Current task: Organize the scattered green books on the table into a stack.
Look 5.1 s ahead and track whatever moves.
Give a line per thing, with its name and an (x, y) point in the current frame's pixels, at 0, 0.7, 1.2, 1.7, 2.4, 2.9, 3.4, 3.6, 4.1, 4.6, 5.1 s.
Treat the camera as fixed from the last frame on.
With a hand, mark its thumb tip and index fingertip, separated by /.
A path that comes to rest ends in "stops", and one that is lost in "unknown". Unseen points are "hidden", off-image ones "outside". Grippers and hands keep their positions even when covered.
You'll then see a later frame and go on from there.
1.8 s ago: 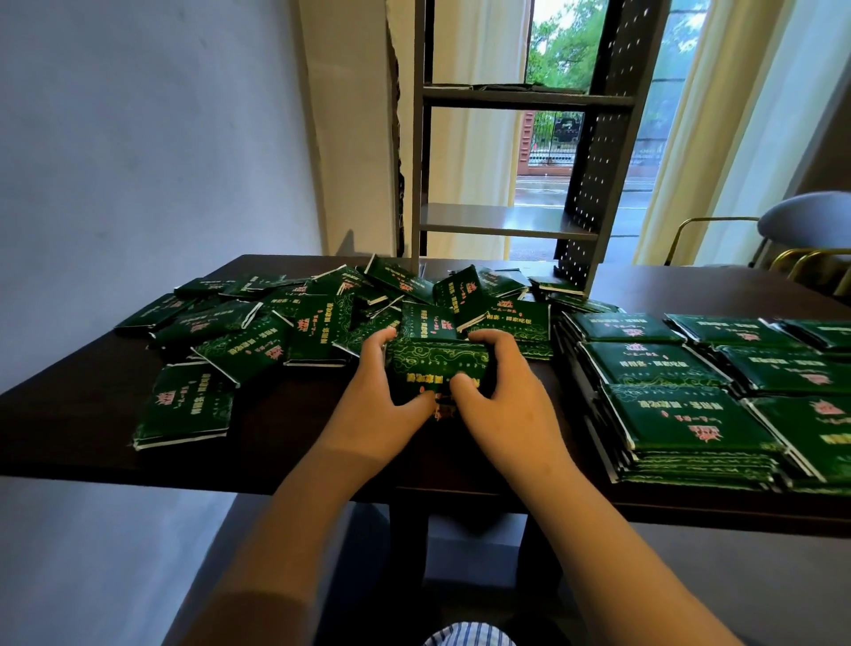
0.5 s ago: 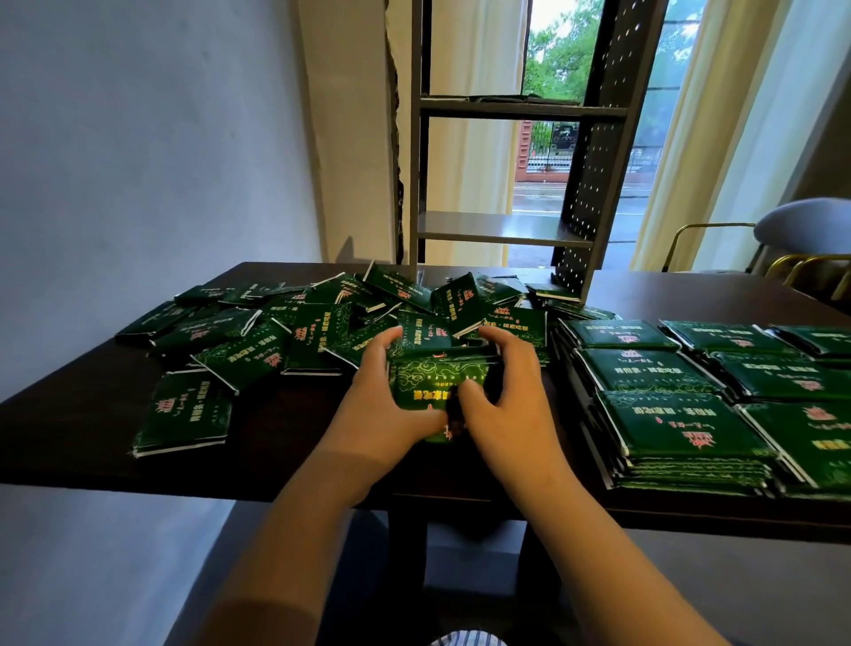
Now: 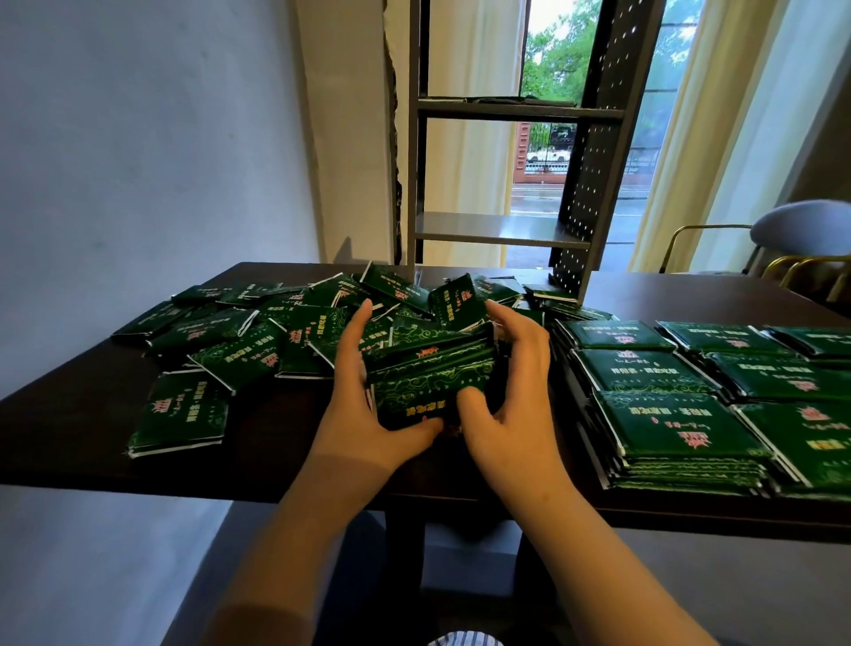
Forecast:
stack of green books: (431, 381) (429, 384) (422, 379) (440, 380) (490, 393) (520, 385) (533, 374) (531, 364) (497, 370) stops
stack of green books: hidden hidden hidden hidden hidden hidden hidden hidden (384, 354) (357, 342) (345, 341)
left hand: (439, 430)/(383, 310) (417, 425)/(394, 335) (398, 415)/(385, 344) (420, 416)/(387, 346) (447, 386)/(424, 362) (477, 385)/(458, 361) (489, 379)/(471, 356) (456, 341)/(438, 320) (361, 351)/(327, 342) (345, 350)/(333, 339) (346, 344)/(313, 330)
right hand: (470, 389)/(483, 308) (461, 389)/(478, 315) (453, 393)/(467, 324) (486, 386)/(479, 356) (516, 418)/(532, 383) (512, 452)/(514, 455) (508, 426)/(512, 427) (498, 381)/(488, 378) (435, 343)/(447, 325) (362, 348)/(383, 339) (348, 353)/(379, 325)

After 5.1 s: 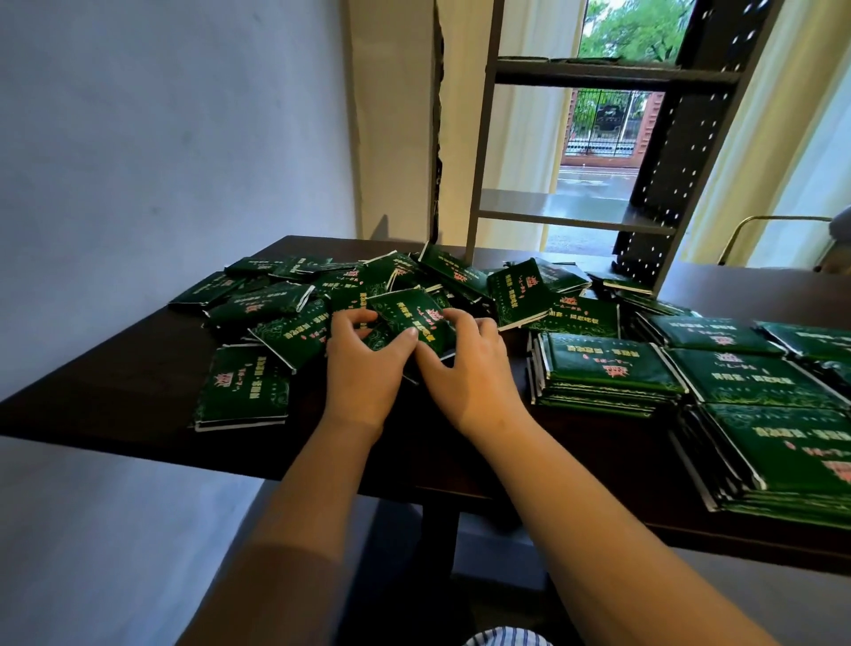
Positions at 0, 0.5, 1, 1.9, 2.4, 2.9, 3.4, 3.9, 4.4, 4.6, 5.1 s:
stack of green books: (410, 324) (418, 326) (418, 320) (431, 311) (424, 323) (424, 334) (416, 340) (425, 339) (429, 341) (431, 341) (424, 344)
left hand: (412, 327)/(377, 310) (416, 331)/(377, 312) (430, 343)/(381, 307) (428, 341)/(341, 271) (409, 333)/(365, 273) (413, 305)/(385, 296) (356, 306)/(371, 320) (396, 299)/(375, 294) (382, 298)/(363, 284) (388, 306)/(387, 299) (401, 356)/(369, 307)
right hand: (414, 337)/(444, 308) (431, 321)/(460, 333) (427, 327)/(459, 307) (438, 329)/(491, 257) (427, 360)/(466, 276) (429, 369)/(445, 276) (435, 355)/(453, 294) (433, 359)/(472, 276) (436, 366)/(478, 280) (439, 367)/(466, 300) (464, 370)/(445, 334)

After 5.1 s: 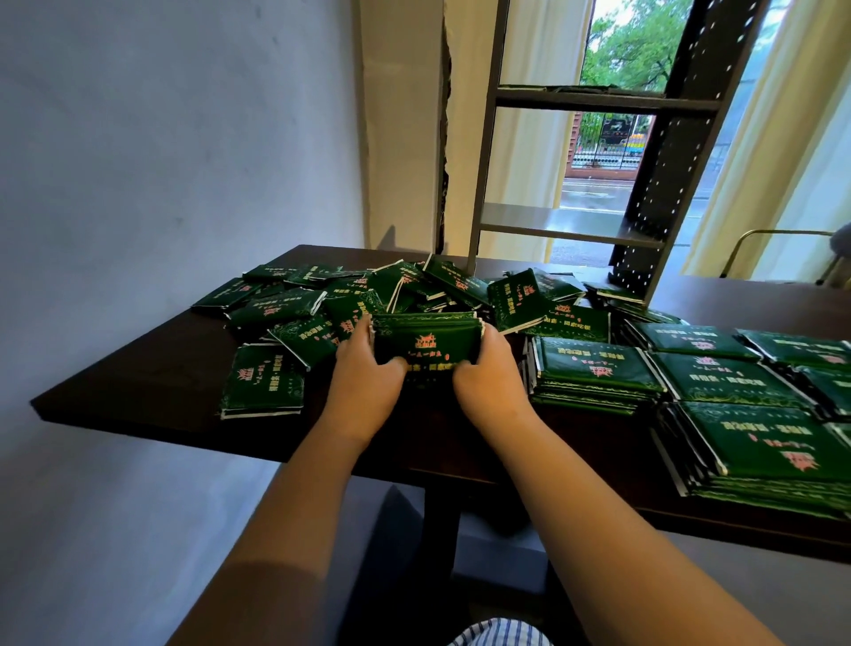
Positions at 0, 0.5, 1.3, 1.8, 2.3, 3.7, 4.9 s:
stack of green books: (427, 346) (435, 386) (562, 403) (571, 383) (588, 384) (599, 398) (599, 398)
stack of green books: hidden hidden hidden hidden hidden (366, 340) (384, 279)
left hand: (405, 356)/(377, 312) (393, 373)/(367, 348) (537, 400)/(522, 373) (545, 383)/(526, 358) (568, 381)/(546, 359) (358, 312)/(319, 316) (385, 318)/(337, 262)
right hand: (463, 370)/(446, 336) (499, 395)/(497, 399) (598, 449)/(621, 444) (586, 429)/(622, 411) (595, 414)/(623, 427) (385, 333)/(388, 312) (404, 315)/(435, 263)

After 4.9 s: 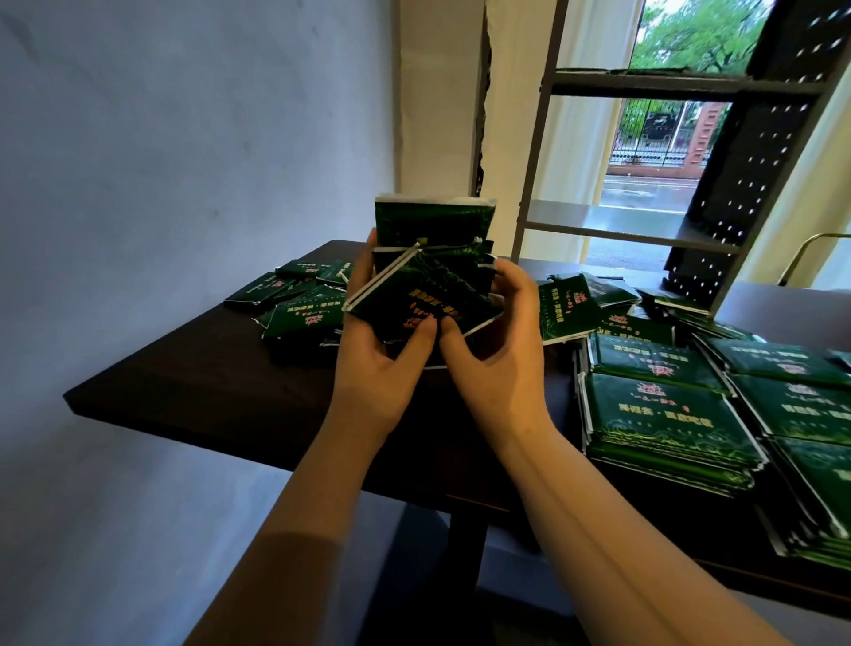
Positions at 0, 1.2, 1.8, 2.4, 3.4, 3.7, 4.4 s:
stack of green books: (425, 282) (423, 312) (429, 340) (443, 336) (479, 344) (496, 340) (495, 339)
left hand: (424, 324)/(375, 262) (429, 348)/(400, 307) (411, 347)/(375, 290) (431, 356)/(395, 293) (432, 334)/(427, 341) (459, 350)/(452, 336) (470, 356)/(470, 335)
right hand: (447, 322)/(484, 266) (437, 348)/(449, 291) (452, 358)/(476, 300) (483, 368)/(476, 343) (508, 371)/(519, 346) (502, 369)/(530, 341) (491, 364)/(520, 321)

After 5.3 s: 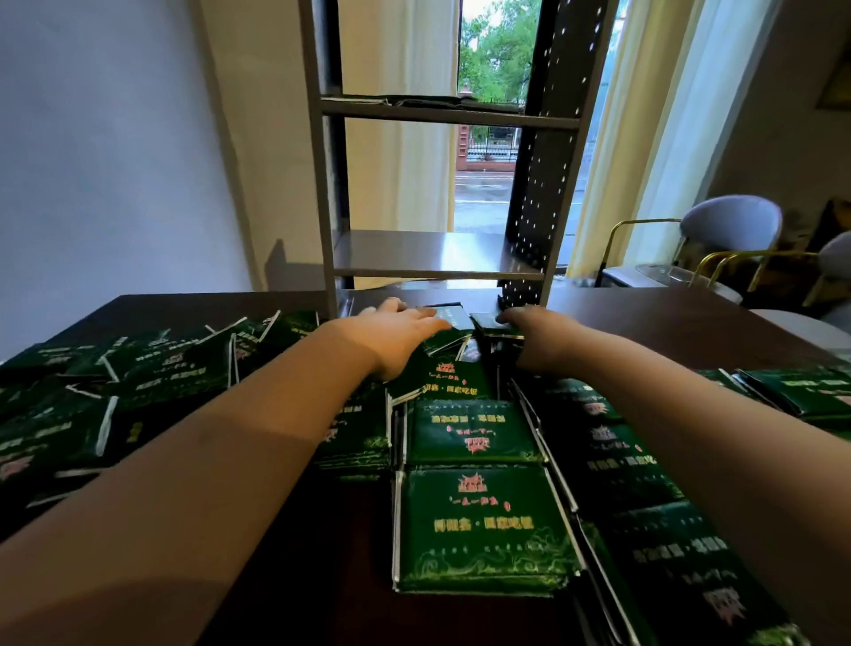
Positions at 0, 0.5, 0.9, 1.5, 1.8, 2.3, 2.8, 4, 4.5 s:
stack of green books: (459, 340) (455, 344) (457, 337) (427, 342) (433, 342) (434, 340) (431, 330) (445, 340) (435, 348)
left hand: (370, 358)/(450, 319) (380, 365)/(450, 317) (377, 365)/(420, 340) (394, 356)/(391, 299) (396, 359)/(398, 293) (419, 327)/(410, 296) (424, 310)/(413, 305) (429, 310)/(428, 313) (415, 323)/(424, 319)
right hand: (510, 355)/(499, 313) (498, 355)/(502, 345) (503, 328)/(502, 313) (402, 324)/(424, 334) (440, 338)/(463, 327) (436, 336)/(475, 328) (426, 321)/(442, 329) (430, 313)/(449, 325) (427, 324)/(438, 330)

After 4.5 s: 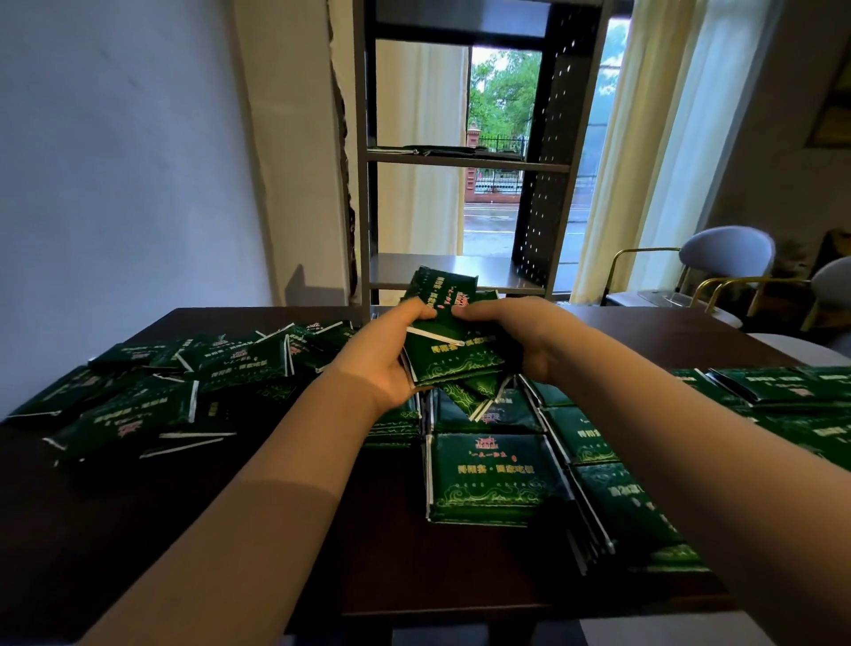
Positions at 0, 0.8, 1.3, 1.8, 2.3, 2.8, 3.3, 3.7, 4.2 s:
stack of green books: (455, 340) (265, 417) (256, 448) (250, 435) (296, 440) (281, 445) (275, 463) (282, 464) (284, 463)
left hand: (441, 319)/(446, 318) (259, 473)/(228, 404) (265, 495)/(202, 393) (256, 466)/(207, 399) (278, 481)/(255, 415) (261, 473)/(216, 395) (249, 497)/(226, 413) (262, 504)/(225, 401) (246, 485)/(234, 430)
right hand: (449, 319)/(457, 327) (271, 451)/(303, 388) (273, 470)/(312, 392) (273, 481)/(303, 399) (289, 438)/(314, 394) (302, 475)/(330, 383) (275, 494)/(315, 379) (317, 487)/(326, 383) (344, 465)/(349, 412)

